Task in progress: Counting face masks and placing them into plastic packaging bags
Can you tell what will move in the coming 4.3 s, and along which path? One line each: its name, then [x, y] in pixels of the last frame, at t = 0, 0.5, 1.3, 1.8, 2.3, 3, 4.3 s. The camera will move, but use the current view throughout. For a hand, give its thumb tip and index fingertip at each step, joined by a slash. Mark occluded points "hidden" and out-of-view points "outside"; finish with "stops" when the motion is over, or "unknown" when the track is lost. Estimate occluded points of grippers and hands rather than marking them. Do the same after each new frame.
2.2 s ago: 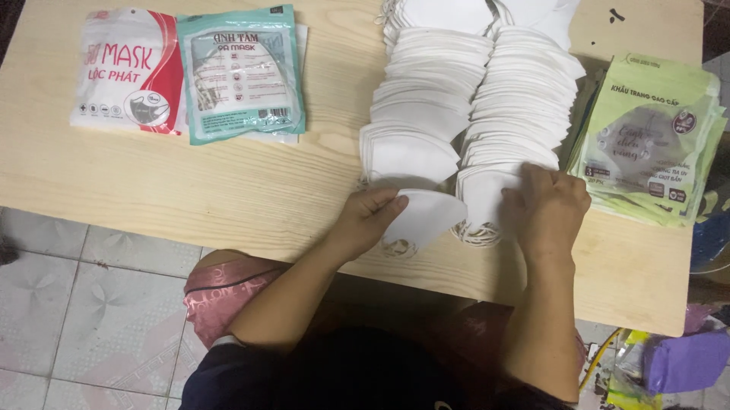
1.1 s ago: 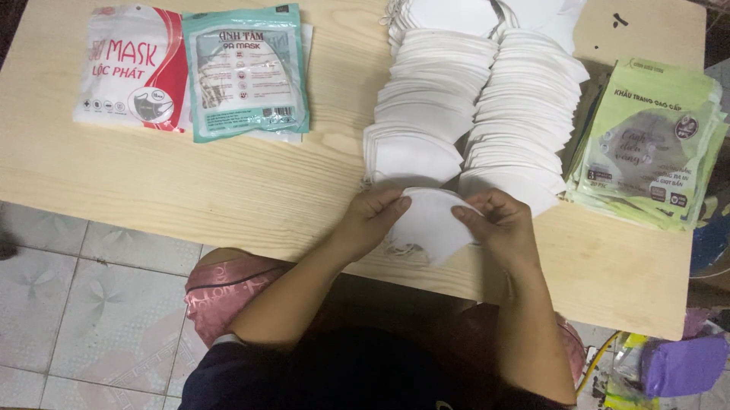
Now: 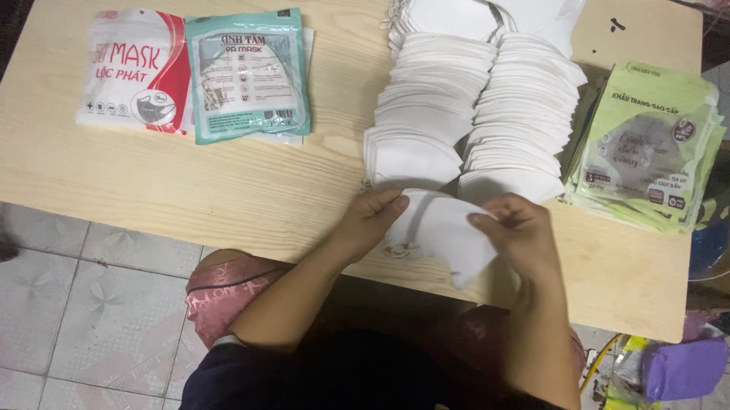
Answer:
stack of white face masks: [411, 221] [426, 224] [426, 218] [419, 221] [430, 222] stops
white folded face mask: [455, 236] [432, 223] hidden hidden hidden hidden hidden
white folded face mask: [513, 186] [513, 186] [519, 196] [445, 223] hidden hidden hidden
white folded face mask: hidden hidden hidden [515, 188] [490, 195] [525, 176] hidden
left hand: [402, 196]/[415, 198] [404, 206]/[416, 204] [403, 197]/[394, 218] [403, 197]/[414, 194] [399, 199]/[409, 197] [403, 198]/[402, 216] [404, 203]/[411, 198]
right hand: [474, 220]/[481, 210] [470, 201]/[478, 194] [553, 192]/[565, 193] [469, 207]/[474, 203] [504, 189]/[514, 175] [573, 186]/[584, 193] [503, 193]/[512, 180]

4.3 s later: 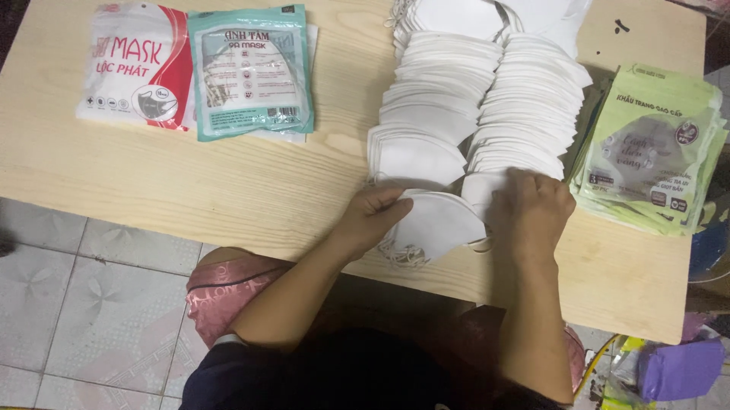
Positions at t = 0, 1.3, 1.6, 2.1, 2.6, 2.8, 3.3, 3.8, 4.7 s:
stack of white face masks: [431, 224] [426, 228] [431, 230] [429, 223] [412, 220] [418, 224] [433, 228] [432, 229] [421, 227]
white folded face mask: [488, 196] [437, 235] hidden hidden hidden hidden hidden hidden hidden
white folded face mask: hidden [521, 192] [491, 198] [512, 195] [454, 231] [444, 231] hidden hidden hidden
white folded face mask: hidden hidden hidden hidden [519, 187] [519, 187] [500, 194] [509, 202] [447, 233]
left hand: [406, 202]/[413, 198] [415, 207]/[422, 195] [416, 205]/[426, 192] [408, 202]/[416, 199] [412, 200]/[419, 187] [413, 203]/[420, 192] [417, 201]/[426, 183] [412, 207]/[424, 192] [414, 203]/[419, 187]
right hand: [506, 194]/[515, 181] [445, 216]/[455, 216] [504, 190]/[513, 186] [549, 187]/[559, 194] [470, 218]/[480, 209] [462, 217]/[470, 211] [520, 187]/[529, 178] [538, 193]/[554, 198] [463, 216]/[471, 209]

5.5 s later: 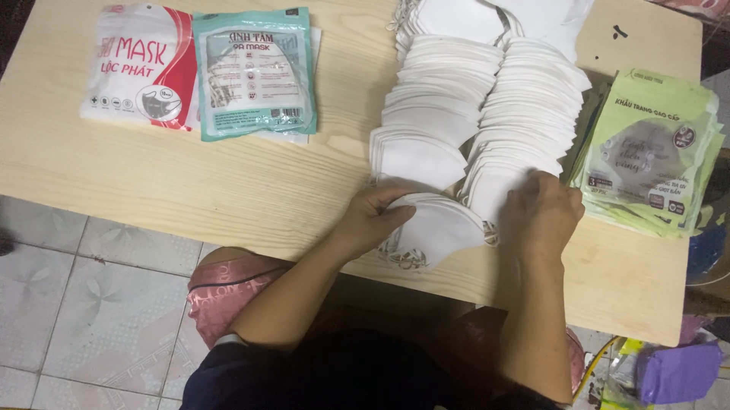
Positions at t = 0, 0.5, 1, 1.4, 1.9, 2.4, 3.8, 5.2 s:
stack of white face masks: [432, 229] [432, 227] [431, 226] [426, 221] [419, 225] [424, 243] [419, 238] [401, 257]
white folded face mask: [496, 195] [494, 195] [507, 198] [515, 227] [428, 231] hidden hidden hidden
left hand: [414, 206]/[423, 188] [412, 204]/[420, 186] [412, 205]/[418, 189] [406, 200]/[411, 181] [410, 206]/[410, 178] [402, 212]/[408, 192] [409, 227]/[416, 194] [378, 180]/[400, 206]
right hand: [515, 191]/[533, 178] [520, 197]/[531, 186] [544, 191]/[549, 190] [540, 210]/[555, 205] [444, 213]/[452, 199] [444, 258]/[450, 234] [453, 236]/[442, 211] [432, 269]/[428, 248]

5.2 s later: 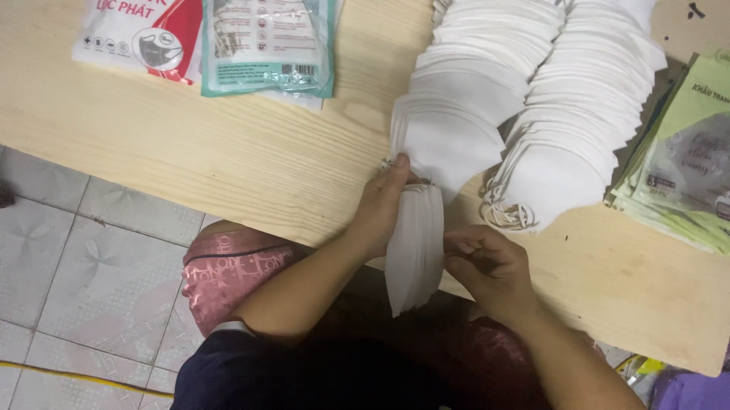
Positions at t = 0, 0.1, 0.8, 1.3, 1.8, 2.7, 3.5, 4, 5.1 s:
left hand: [397, 155]/[420, 188] [398, 155]/[420, 186] [402, 152]/[430, 170] [397, 152]/[424, 163] [396, 150]/[417, 162] [399, 156]/[421, 173] [401, 156]/[419, 183] [400, 161]/[414, 189] [402, 162]/[414, 192]

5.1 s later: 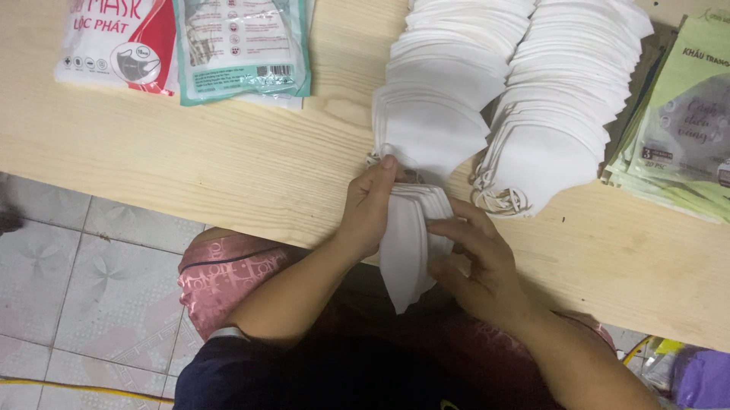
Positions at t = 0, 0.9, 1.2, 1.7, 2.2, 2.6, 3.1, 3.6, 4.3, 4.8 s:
stack of white face masks: [413, 241] [384, 199] [311, 147] [276, 132] [215, 122] [117, 118] [380, 203] [540, 206] [472, 222] [370, 232]
green plastic mask bag: [691, 106] [691, 106] [727, 110] [725, 114] outside [395, 173] [264, 185] [331, 197] [308, 194] [310, 183]
left hand: [385, 155]/[400, 185] [364, 175]/[357, 147] [284, 136]/[295, 109] [242, 122]/[254, 98] [167, 117]/[171, 92] [73, 133]/[56, 110] [346, 178]/[345, 143] [422, 235]/[391, 160] [347, 226]/[352, 192] [355, 222]/[352, 188]
right hand: [433, 258]/[431, 225] [572, 196]/[582, 157] [657, 207]/[673, 157] [674, 204]/[678, 167] outside [374, 193]/[375, 157] [472, 198]/[414, 160] [544, 216]/[549, 169] [488, 226]/[487, 175] [396, 236]/[391, 200]

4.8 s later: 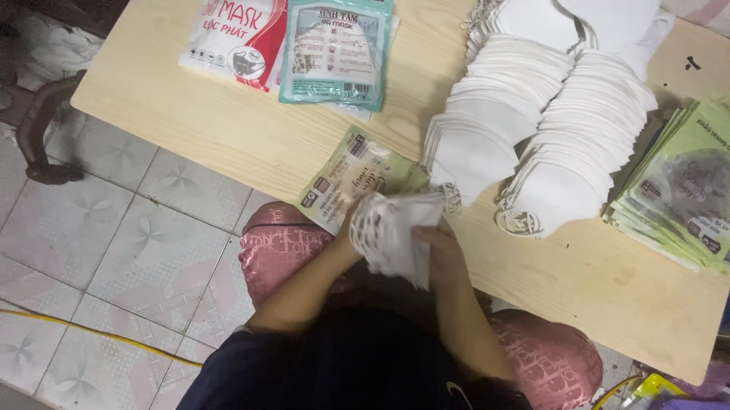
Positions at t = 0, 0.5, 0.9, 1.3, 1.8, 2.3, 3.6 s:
stack of white face masks: [398, 232] [385, 215] [380, 219] [379, 197] [362, 194] [362, 233] [186, 52]
green plastic mask bag: [363, 180] [321, 190] [323, 176] [345, 171] [374, 187] [387, 227] [202, 31]
left hand: [396, 217]/[397, 190] [354, 207]/[349, 177] [361, 208]/[361, 174] [375, 218]/[380, 183] [411, 249]/[413, 232] [348, 226]/[346, 208] [166, 55]/[174, 55]
right hand: [421, 238]/[420, 208] [388, 208]/[392, 191] [384, 208]/[387, 197] [379, 210]/[375, 202] [414, 194]/[411, 190] [447, 190]/[440, 181] [386, 193]/[386, 187]

